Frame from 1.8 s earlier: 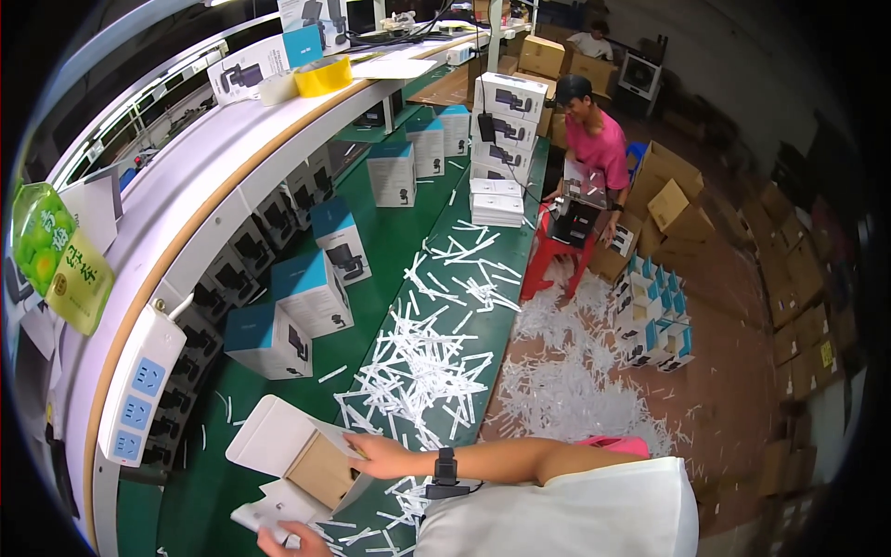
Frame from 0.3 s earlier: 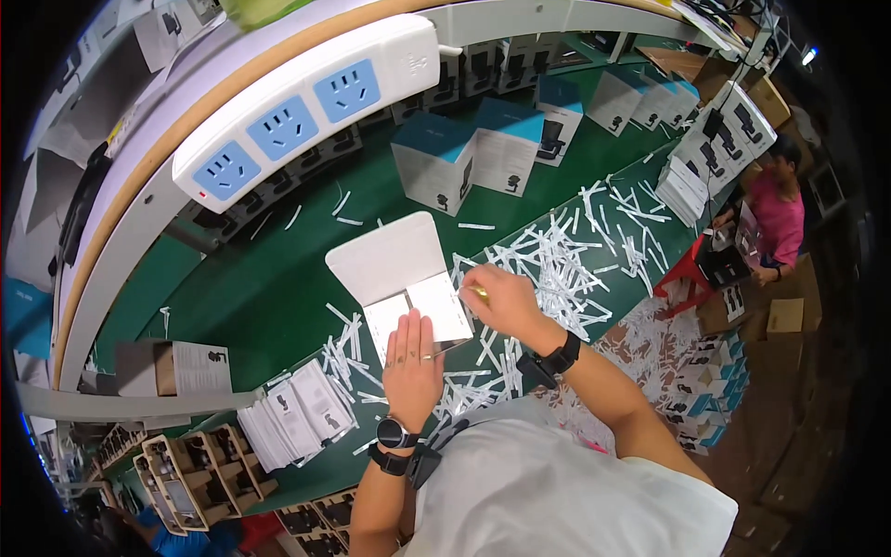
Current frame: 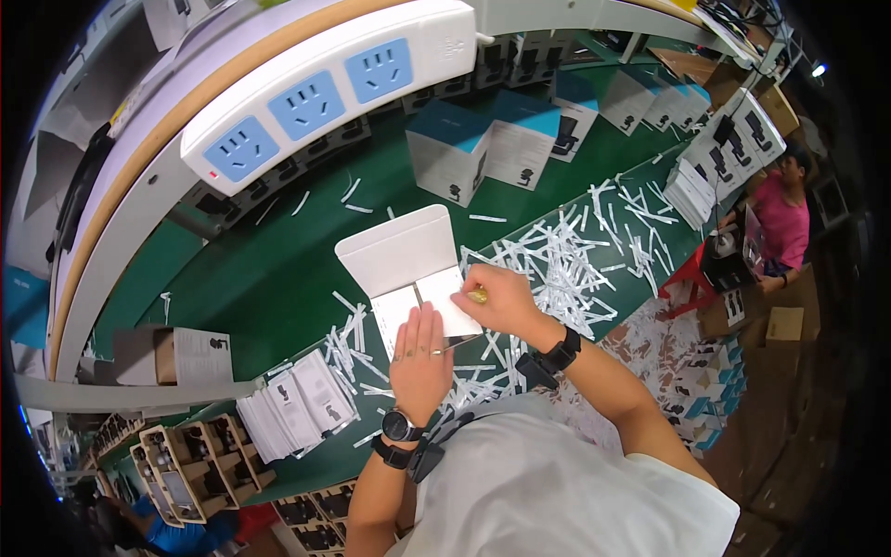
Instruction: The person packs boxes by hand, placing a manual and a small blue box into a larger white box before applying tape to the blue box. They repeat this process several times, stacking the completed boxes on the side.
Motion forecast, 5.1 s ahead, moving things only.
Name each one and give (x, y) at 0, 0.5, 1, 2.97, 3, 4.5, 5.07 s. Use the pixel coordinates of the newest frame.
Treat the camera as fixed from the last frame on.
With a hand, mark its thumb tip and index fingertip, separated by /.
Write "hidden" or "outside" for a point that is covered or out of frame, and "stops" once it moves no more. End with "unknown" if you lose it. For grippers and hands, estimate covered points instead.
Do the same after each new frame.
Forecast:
white product box with blue lid: (418, 292) (416, 286) (427, 294) (425, 311) (426, 307) (436, 163) (436, 163)
white product box with blue lid: (178, 356) (178, 356) (178, 356) (178, 356) (178, 356) (198, 337) (208, 324)
small yellow tool: (477, 295) (398, 307) (485, 233) (493, 348) (494, 336) hidden hidden
left hand: (445, 349)/(435, 311) (454, 348)/(446, 332) (455, 359)/(443, 317) (451, 346)/(444, 310) (449, 348)/(443, 312) (221, 322)/(203, 318) (220, 321)/(207, 305)
right hand: (461, 292)/(473, 288) (385, 324)/(393, 306) (461, 201)/(452, 228) (477, 346)/(468, 321) (473, 344)/(464, 312) (498, 377)/(499, 370) (515, 395)/(517, 387)

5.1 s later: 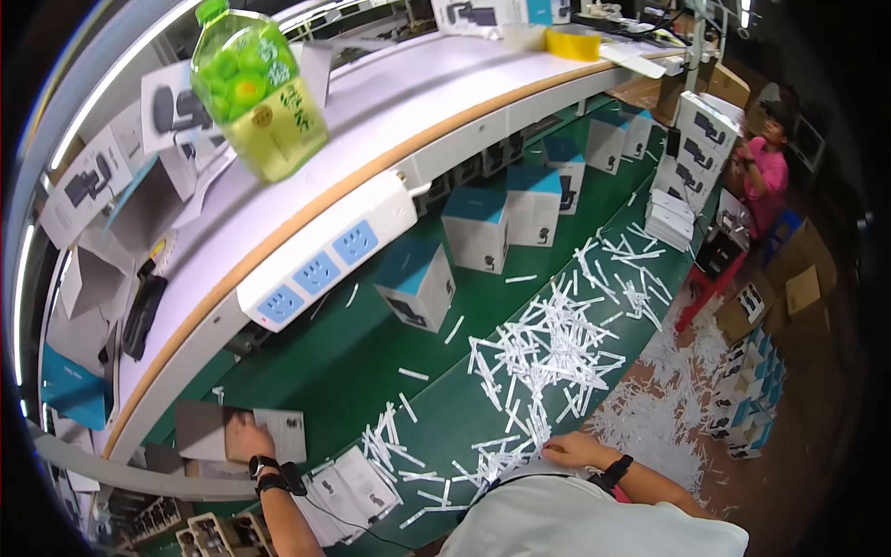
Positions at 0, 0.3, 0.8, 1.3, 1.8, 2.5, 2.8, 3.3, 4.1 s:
white product box with blue lid: (248, 434) (380, 394) (453, 387) stops
small yellow tool: hidden (527, 409) (532, 412) (537, 416) (542, 419) (542, 395) (524, 368) (515, 377) (513, 362)
white paper manual: hidden hidden hidden (326, 492) (331, 482) (407, 418) (417, 419) (412, 415) hidden
left hand: (260, 431)/(246, 417) (441, 431)/(442, 422) (381, 482)/(365, 475) (337, 500)/(333, 504) (336, 490)/(329, 487) (420, 433)/(385, 416) (424, 430)/(405, 424) (434, 439)/(424, 449) (485, 431)/(479, 399)
right hand: (541, 457)/(544, 450) (514, 431)/(513, 387) (496, 398)/(497, 374) (492, 405)/(496, 371) (531, 428)/(523, 411) (543, 386)/(530, 374) (508, 376)/(499, 365) (501, 379)/(496, 372) (499, 363)/(502, 355)

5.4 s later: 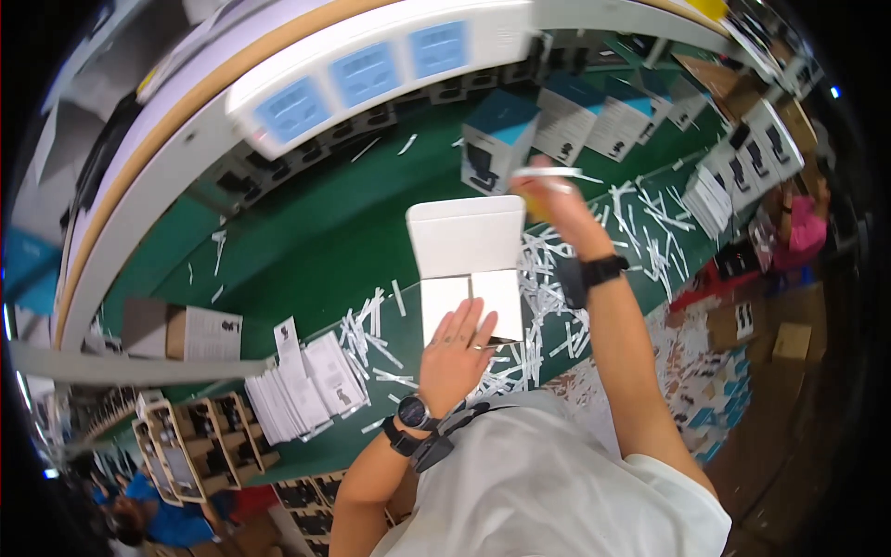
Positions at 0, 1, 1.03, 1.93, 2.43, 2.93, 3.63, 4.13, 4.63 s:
white product box with blue lid: (471, 290) (472, 307) (469, 305) (468, 301) (457, 253) (475, 174) (490, 152) stops
white product box with blue lid: (185, 331) (185, 331) (185, 331) (185, 331) (185, 331) (192, 320) (420, 297) (448, 297) (438, 300)
small yellow tool: (535, 206) (588, 274) (588, 278) (522, 339) hidden hidden hidden (533, 305) (476, 376)
white paper manual: (288, 348) (288, 348) (288, 348) (288, 348) (288, 348) (288, 348) (288, 348) (293, 350) (420, 434)
left hand: (491, 351)/(494, 315) (471, 348)/(420, 301) (469, 349)/(426, 302) (482, 344)/(477, 304) (410, 302)/(417, 238) (222, 308)/(219, 302) (463, 337)/(458, 326) (303, 369)/(301, 372) (450, 403)/(420, 371)
right hand: (531, 171)/(512, 184) (563, 293)/(569, 264) (561, 303)/(570, 265) (503, 344)/(499, 312) (483, 290)/(480, 233) (493, 164)/(516, 139) (508, 298)/(510, 282) (511, 310)/(512, 292) (454, 393)/(441, 373)

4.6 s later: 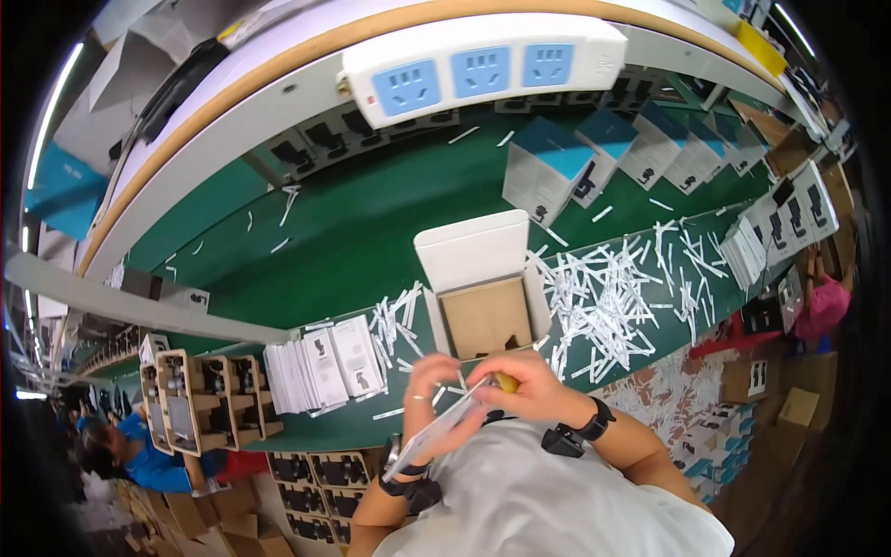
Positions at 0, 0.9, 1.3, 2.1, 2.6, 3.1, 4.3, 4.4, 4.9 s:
white product box with blue lid: (483, 302) (480, 293) (481, 295) (483, 298) (483, 290) (492, 311) (488, 319) stops
small yellow tool: (505, 382) (539, 322) (550, 301) (553, 296) (542, 277) (528, 254) (607, 298) (611, 301) (529, 361)
left hand: (475, 404)/(454, 367) (491, 359)/(474, 316) (493, 361)/(507, 324) (487, 357)/(506, 324) (492, 368)/(498, 352) (510, 360)/(506, 322) (485, 360)/(471, 338) (489, 363)/(471, 337) (490, 371)/(470, 335)
right hand: (481, 394)/(472, 373) (528, 343)/(518, 325) (532, 299)/(540, 295) (538, 291)/(545, 288) (441, 318)/(454, 304) (519, 227)/(495, 250) (590, 277)/(594, 286) (591, 300)/(603, 292) (523, 384)/(522, 372)

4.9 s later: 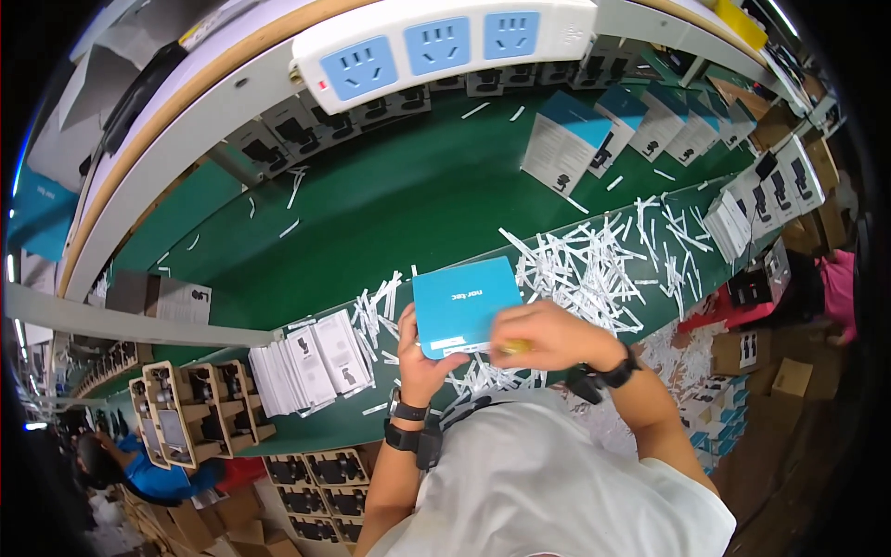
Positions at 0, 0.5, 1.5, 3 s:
left hand: (475, 358)/(452, 323) (475, 359)/(454, 322) (472, 358)/(435, 299) (473, 340)/(470, 302)
right hand: (510, 370)/(507, 357) (462, 332)/(461, 320) (500, 358)/(497, 338) (510, 339)/(501, 317)

